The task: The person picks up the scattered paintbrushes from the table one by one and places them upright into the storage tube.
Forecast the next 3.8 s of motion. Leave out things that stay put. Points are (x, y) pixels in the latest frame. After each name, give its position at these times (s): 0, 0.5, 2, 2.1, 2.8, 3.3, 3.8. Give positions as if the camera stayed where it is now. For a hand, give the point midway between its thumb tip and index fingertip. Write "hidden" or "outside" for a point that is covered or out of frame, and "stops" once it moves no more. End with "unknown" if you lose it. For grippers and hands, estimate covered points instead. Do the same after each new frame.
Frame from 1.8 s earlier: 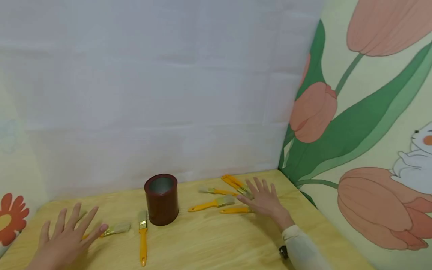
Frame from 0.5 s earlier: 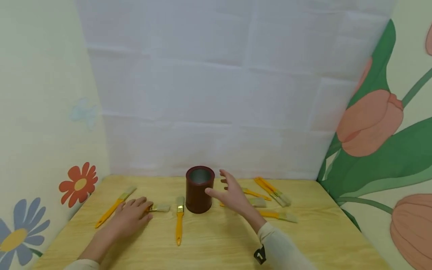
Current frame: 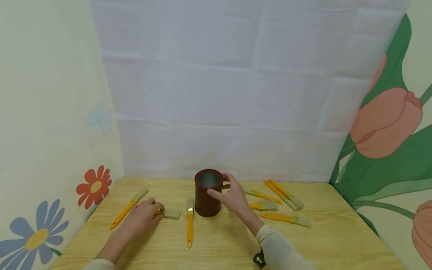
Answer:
dark red storage tube: (209, 193) (210, 198) (214, 202) (214, 202) (214, 203) (215, 202) hidden
yellow-handled paintbrush: (161, 212) (160, 201) (208, 174) (209, 177) (219, 190) stops
left hand: (157, 215) (157, 203) (199, 171) (200, 174) (199, 181) (179, 181) unknown
right hand: (208, 181) (209, 186) (212, 192) stops

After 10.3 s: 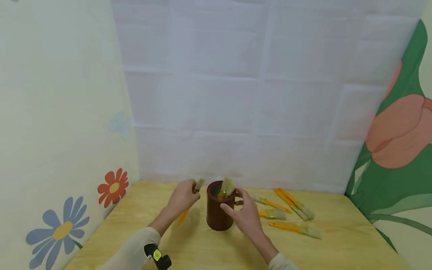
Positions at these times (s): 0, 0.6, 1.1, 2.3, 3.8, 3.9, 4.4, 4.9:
yellow-handled paintbrush: (190, 202) (200, 173) (213, 173) (211, 193) stops
left hand: (190, 193) (196, 166) (209, 165) (206, 187) stops
right hand: (220, 195) (220, 195) (220, 195) (220, 195) (288, 200) (291, 202) (292, 207) (292, 198)

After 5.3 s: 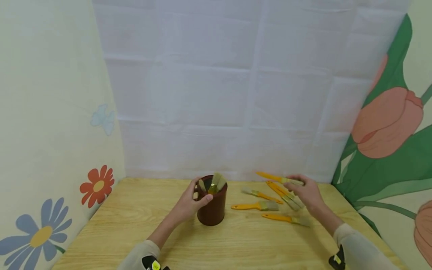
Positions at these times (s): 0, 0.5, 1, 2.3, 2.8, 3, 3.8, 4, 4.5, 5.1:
yellow-handled paintbrush: (280, 179) (252, 178) (222, 183) (219, 187) hidden hidden hidden hidden hidden hidden
yellow-handled paintbrush: (286, 195) (286, 195) (286, 195) (286, 195) (286, 195) (286, 195) (286, 194) (286, 191) (264, 166) (234, 175)
right hand: (277, 180) (254, 173) (218, 174) (263, 183) (279, 193) (284, 195) (286, 197) (284, 190) (264, 169) (234, 172)

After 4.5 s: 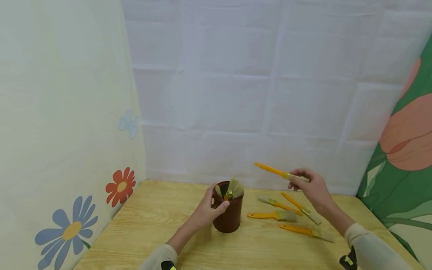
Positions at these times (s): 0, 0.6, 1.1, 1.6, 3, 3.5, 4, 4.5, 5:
yellow-handled paintbrush: (281, 173) (251, 181) (234, 182) (230, 188) hidden hidden hidden hidden hidden
yellow-handled paintbrush: (301, 208) hidden hidden hidden (300, 207) (297, 204) (286, 175) (259, 172) (235, 176)
right hand: (282, 176) (250, 178) (229, 174) (227, 176) (299, 216) (297, 208) (289, 176) (262, 166) (233, 167)

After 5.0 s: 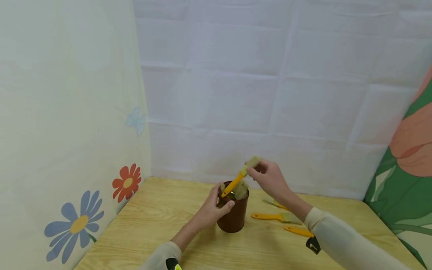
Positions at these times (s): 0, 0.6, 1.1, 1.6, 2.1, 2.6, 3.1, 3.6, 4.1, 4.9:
yellow-handled paintbrush: (240, 176) (236, 182) (235, 190) hidden hidden hidden hidden hidden hidden hidden
wide yellow-handled paintbrush: (277, 217) (277, 217) (277, 217) (277, 217) (276, 217) (281, 213) (281, 215) (280, 201) (280, 181) (241, 177)
right hand: (239, 167) (230, 177) (235, 179) (263, 195) (276, 214) (285, 218) (286, 219) (284, 202) (285, 178) (239, 172)

